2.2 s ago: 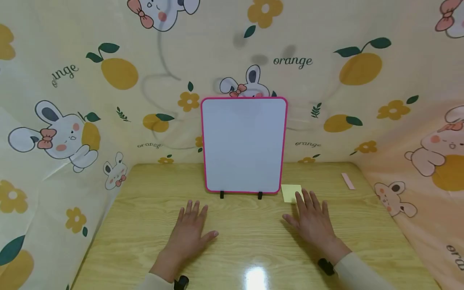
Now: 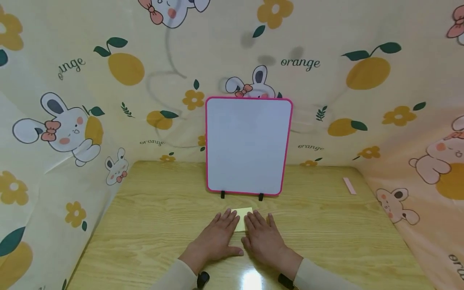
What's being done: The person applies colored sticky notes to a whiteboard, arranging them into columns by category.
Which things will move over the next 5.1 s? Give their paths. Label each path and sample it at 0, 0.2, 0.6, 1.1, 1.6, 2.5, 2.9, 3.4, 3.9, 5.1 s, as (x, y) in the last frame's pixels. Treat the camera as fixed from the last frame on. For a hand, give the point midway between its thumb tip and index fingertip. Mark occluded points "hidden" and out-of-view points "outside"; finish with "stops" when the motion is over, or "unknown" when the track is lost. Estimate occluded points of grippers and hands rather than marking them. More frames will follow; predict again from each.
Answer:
left hand: (245, 233) (243, 232) (241, 232) (239, 231) (237, 230) (234, 229) unknown
right hand: (249, 226) (249, 227) (249, 227) (250, 228) (251, 229) (250, 227) (251, 228) (253, 222) (254, 220) (253, 213)

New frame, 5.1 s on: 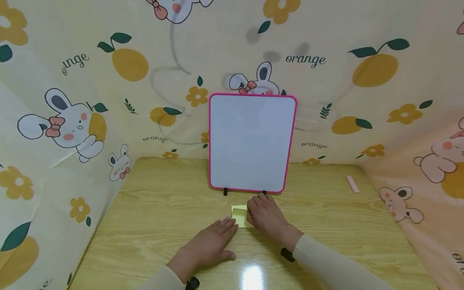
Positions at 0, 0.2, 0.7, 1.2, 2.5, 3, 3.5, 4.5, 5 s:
yellow sticky note: (241, 209) (241, 209) (241, 205) (241, 200) (247, 159) (236, 134) (234, 126) (234, 128) (234, 131)
right hand: (256, 211) (256, 210) (256, 203) (255, 194) (260, 160) (250, 140) (248, 133) (247, 136) (245, 138)

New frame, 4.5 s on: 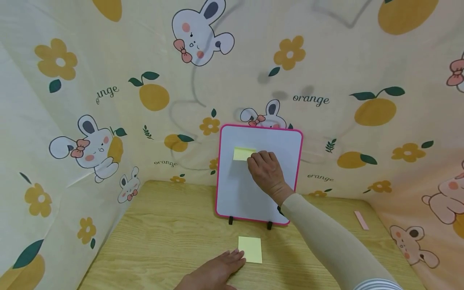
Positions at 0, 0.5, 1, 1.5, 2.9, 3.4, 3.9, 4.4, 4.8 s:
right hand: (256, 162) (253, 164) (249, 162) (249, 162) (251, 166) (251, 168) (252, 167) (244, 162) (255, 162)

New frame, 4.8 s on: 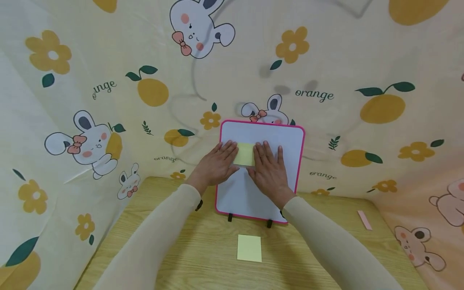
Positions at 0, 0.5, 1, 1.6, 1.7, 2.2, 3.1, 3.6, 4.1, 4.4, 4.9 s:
left hand: (242, 159) (249, 159) (242, 158) (242, 159) (243, 159) (242, 157) (242, 167) (241, 177) (239, 190) (237, 211) (245, 245)
right hand: (256, 159) (256, 160) (250, 158) (256, 160) (255, 160) (257, 161) (253, 169) (255, 179) (260, 193) (268, 210) (263, 241)

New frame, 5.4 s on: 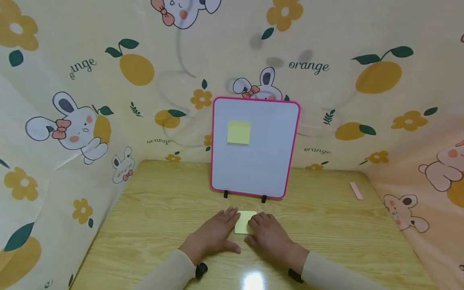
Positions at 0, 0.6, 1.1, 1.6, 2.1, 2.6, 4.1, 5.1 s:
right hand: (253, 232) (253, 234) (254, 233) (255, 232) (256, 230) (258, 227) (260, 225) (259, 219)

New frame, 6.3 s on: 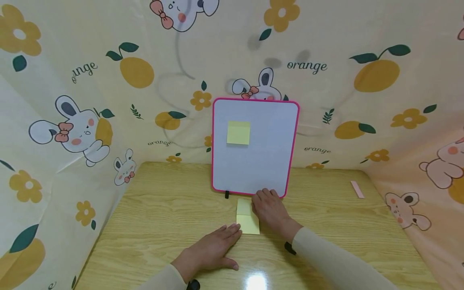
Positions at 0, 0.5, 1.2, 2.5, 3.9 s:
yellow sticky note: (245, 206) (246, 203) (249, 199) (235, 157) (235, 160)
right hand: (260, 203) (261, 200) (266, 196) (247, 163) (245, 165)

